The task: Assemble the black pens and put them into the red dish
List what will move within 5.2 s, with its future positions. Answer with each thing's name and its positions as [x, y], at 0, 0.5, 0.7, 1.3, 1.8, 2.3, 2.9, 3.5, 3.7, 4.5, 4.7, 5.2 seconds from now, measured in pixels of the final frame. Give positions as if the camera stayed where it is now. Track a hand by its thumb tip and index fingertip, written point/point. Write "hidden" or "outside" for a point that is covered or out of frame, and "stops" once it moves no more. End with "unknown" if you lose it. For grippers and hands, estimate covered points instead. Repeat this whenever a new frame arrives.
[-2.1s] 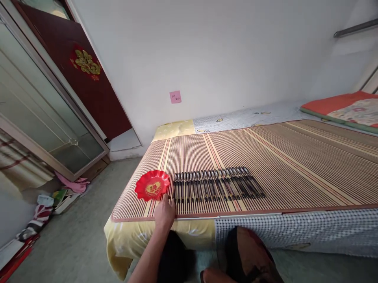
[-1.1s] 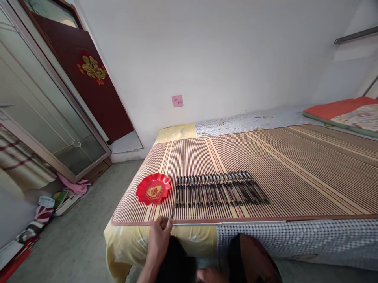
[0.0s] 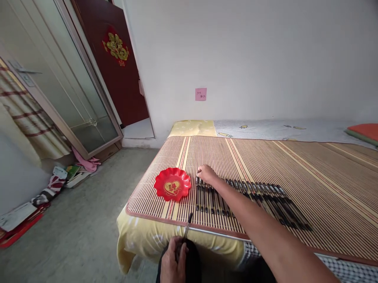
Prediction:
black pen barrel: [187, 228] [185, 227] [184, 227] [177, 237] [179, 236] [180, 236] [181, 234] [183, 234] [190, 244] outside outside outside
pen refill with silver tip: hidden hidden hidden hidden hidden hidden hidden [192, 201] [212, 216] [278, 257] [283, 260] [284, 263]
black pen cap: hidden hidden hidden [202, 172] [200, 178] [196, 180] [193, 185] [197, 191] [227, 196] [342, 258] [349, 262] [350, 274]
left hand: [184, 243]/[184, 242] [183, 241]/[183, 241] [182, 241]/[183, 242] [181, 245]/[182, 248] [180, 246]/[183, 250] [181, 246]/[183, 249] [181, 246]/[183, 248] [182, 247]/[184, 247] [189, 256]/[190, 257] outside outside outside
right hand: [195, 174]/[197, 173] [192, 177]/[194, 174] [191, 178]/[194, 175] [196, 167]/[199, 167] [196, 182]/[198, 180] [192, 185]/[195, 183] [189, 190]/[192, 189] [192, 195]/[195, 199] [213, 191]/[213, 198] [303, 229]/[293, 229] [307, 232]/[300, 232] [299, 242]/[292, 241]

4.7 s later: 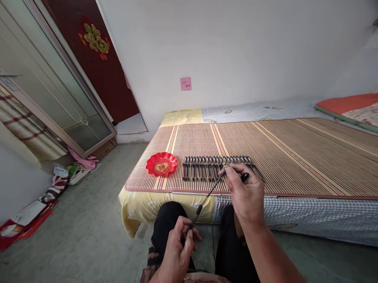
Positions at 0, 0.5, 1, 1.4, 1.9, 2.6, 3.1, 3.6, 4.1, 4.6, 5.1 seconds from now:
pen refill with silver tip: [214, 186] [211, 184] [192, 199] [198, 202] hidden hidden hidden hidden hidden hidden hidden
black pen cap: [244, 178] [239, 180] [218, 192] [220, 193] [220, 194] [217, 194] [215, 194] [213, 193] [211, 193] [209, 195] [208, 194]
left hand: [191, 227]/[193, 231] [187, 225]/[191, 230] [186, 221]/[190, 227] [194, 227]/[194, 232] [196, 231]/[196, 233] [195, 233]/[196, 234] [195, 233]/[196, 235] [196, 232]/[196, 234] [196, 231]/[195, 235] [199, 234]/[201, 245] [197, 233]/[193, 240]
right hand: [227, 168]/[226, 170] [219, 172]/[218, 174] [205, 189]/[198, 189] [206, 190]/[200, 195] [204, 194]/[206, 199] [206, 191]/[201, 195] [203, 193]/[199, 197] [198, 193]/[202, 199] [199, 194]/[202, 200] [197, 196]/[198, 202] [200, 193]/[198, 196]

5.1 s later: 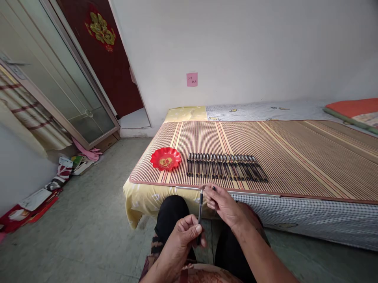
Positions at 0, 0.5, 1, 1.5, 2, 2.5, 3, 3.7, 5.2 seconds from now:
black pen barrel: [200, 215] [203, 217] [204, 218] [203, 215] [201, 213] [201, 212] [164, 161] hidden [167, 159]
black pen cap: [213, 189] [214, 186] [212, 186] [207, 193] [204, 193] [202, 197] [165, 154] hidden [168, 154]
left hand: [203, 225]/[197, 232] [205, 226]/[200, 234] [207, 229]/[202, 235] [203, 222]/[204, 234] [201, 221]/[204, 232] [203, 223]/[201, 227] [167, 168]/[162, 170] unknown
right hand: [206, 187]/[203, 190] [214, 178]/[206, 176] [214, 177]/[207, 174] [208, 185]/[200, 184] [212, 184]/[202, 183] [204, 189]/[197, 189] [199, 225]/[198, 229] stops

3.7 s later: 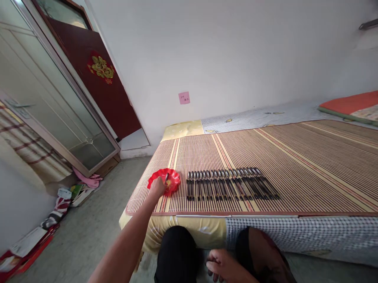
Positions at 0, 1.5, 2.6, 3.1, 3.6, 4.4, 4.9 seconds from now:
black pen barrel: [188, 189] [188, 189] [186, 191] [179, 198] [180, 197] [176, 204] [163, 198]

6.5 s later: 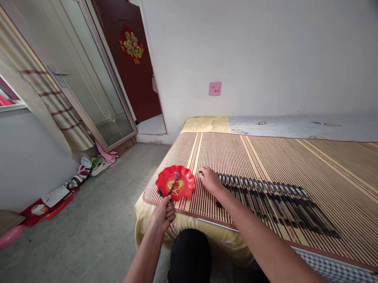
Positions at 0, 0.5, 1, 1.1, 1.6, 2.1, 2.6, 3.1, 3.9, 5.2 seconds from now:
black pen barrel: [162, 195] [177, 189] [189, 229] [202, 239] outside outside outside outside outside outside
thin pen refill: hidden [184, 188] [193, 224] [208, 236] outside outside outside outside [307, 276] outside
silver pen tip: [199, 172] [229, 216] [241, 240] [247, 245] [280, 266] outside outside outside [336, 260] outside
red scalloped dish: [175, 183] [187, 179] stops
left hand: [172, 193]/[166, 205] [184, 184]/[184, 196] [208, 239]/[206, 245] [220, 254]/[221, 261] outside outside outside outside outside outside
right hand: [198, 176]/[198, 176] [229, 220]/[227, 214] [242, 245]/[239, 241] [250, 250]/[244, 243] [285, 267]/[271, 260] outside outside outside [337, 269]/[318, 255] outside/[354, 279]

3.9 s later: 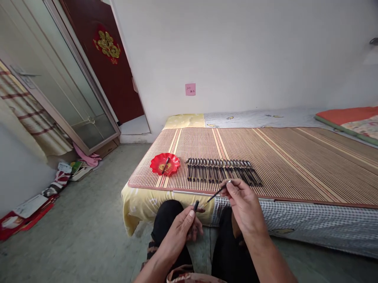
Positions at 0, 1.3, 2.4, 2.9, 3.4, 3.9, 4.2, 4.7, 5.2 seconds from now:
black pen barrel: [194, 211] [199, 214] [200, 213] [201, 211] [201, 208] [199, 207] [196, 204] [192, 193] [187, 155]
thin pen refill: [217, 193] [220, 195] [204, 201] hidden hidden hidden hidden hidden hidden
silver pen tip: [229, 182] [233, 185] [206, 196] [207, 197] [205, 195] [202, 194] [200, 192] [196, 187] [188, 151]
left hand: [196, 208]/[204, 213] [202, 213]/[208, 220] [202, 209]/[208, 221] [203, 207]/[209, 219] [202, 204]/[209, 216] [200, 202]/[206, 214] [198, 200]/[201, 212] [195, 192]/[193, 200] [188, 158]/[186, 159]
right hand: [226, 183]/[225, 183] [231, 186]/[228, 183] [206, 194]/[200, 193] [206, 193]/[203, 195] [205, 192]/[204, 195] [201, 189]/[202, 195] [199, 189]/[197, 194] [200, 187]/[197, 189] [202, 192]/[201, 198]

